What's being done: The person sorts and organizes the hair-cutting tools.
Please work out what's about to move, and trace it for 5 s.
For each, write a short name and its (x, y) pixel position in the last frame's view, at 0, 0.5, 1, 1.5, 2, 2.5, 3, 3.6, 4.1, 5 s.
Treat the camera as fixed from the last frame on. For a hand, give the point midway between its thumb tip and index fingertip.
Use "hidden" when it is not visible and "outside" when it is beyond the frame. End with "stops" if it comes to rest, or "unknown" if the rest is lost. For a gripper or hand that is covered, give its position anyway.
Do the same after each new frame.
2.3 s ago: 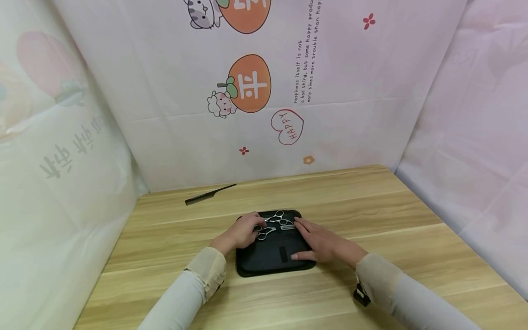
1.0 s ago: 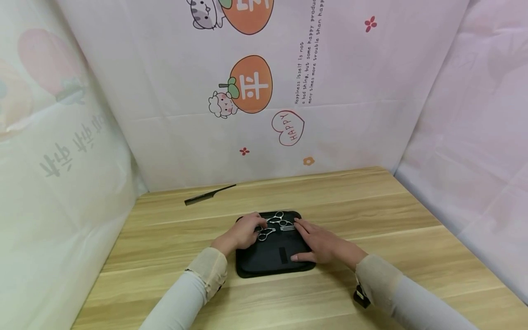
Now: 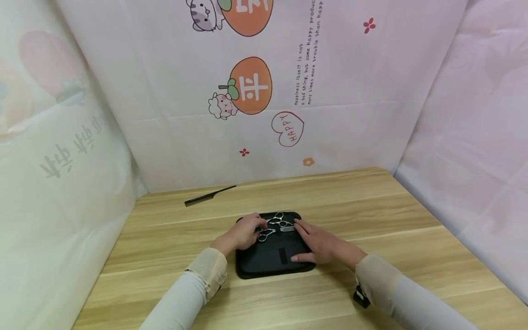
left hand: (268, 231) (268, 231) (269, 232) (269, 232) (270, 232) (268, 229) (259, 222) (247, 217) (240, 214) (231, 211)

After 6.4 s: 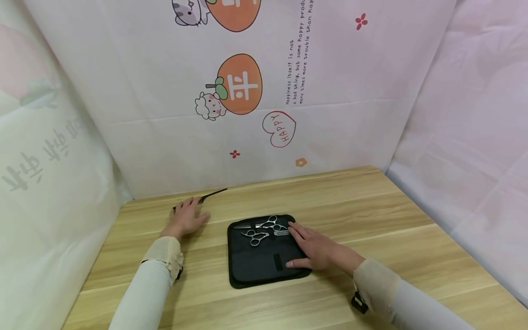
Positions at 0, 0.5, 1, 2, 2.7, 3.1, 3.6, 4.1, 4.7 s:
black tail comb: (200, 199) (200, 199) (201, 198) (201, 199) (202, 203) (202, 206) (204, 209) stops
left hand: (209, 204) (207, 202) (206, 200) (204, 200) (203, 204) (204, 208) (205, 212) (206, 213) (208, 215)

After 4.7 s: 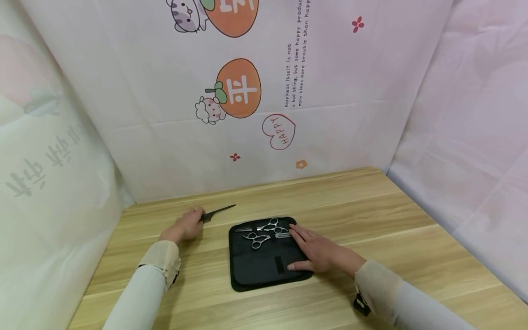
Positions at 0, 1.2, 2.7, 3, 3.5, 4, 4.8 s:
black tail comb: (208, 215) (210, 214) (214, 215) (216, 216) (219, 218) (221, 221) (226, 225)
left hand: (209, 218) (212, 216) (217, 218) (218, 220) (222, 223) (224, 226) (227, 230)

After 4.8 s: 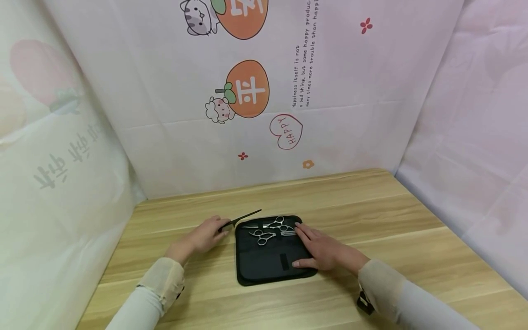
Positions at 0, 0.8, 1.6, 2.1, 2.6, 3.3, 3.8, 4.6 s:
black tail comb: (233, 222) (239, 225) (248, 227) (250, 227) (255, 230) (264, 233) (265, 237) (273, 240)
left hand: (234, 226) (240, 230) (248, 231) (250, 232) (255, 234) (262, 239) (264, 242) (272, 244)

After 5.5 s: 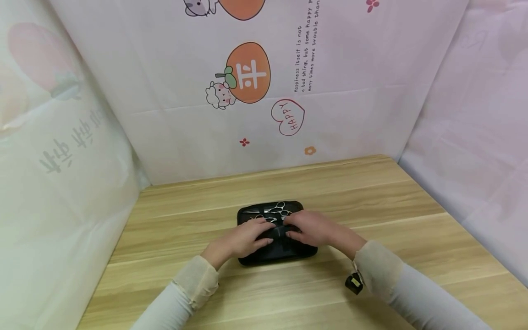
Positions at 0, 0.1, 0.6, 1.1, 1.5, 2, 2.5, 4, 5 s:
black tail comb: (279, 231) (279, 231) (280, 232) (281, 231) (286, 229) (294, 227) (303, 226) (322, 229) (325, 233)
left hand: (280, 234) (281, 234) (282, 235) (278, 234) (273, 234) (264, 231) (259, 229) unknown
right hand: (290, 232) (289, 232) (288, 233) (291, 231) (298, 229) (305, 226) (310, 227) (328, 232) (331, 236)

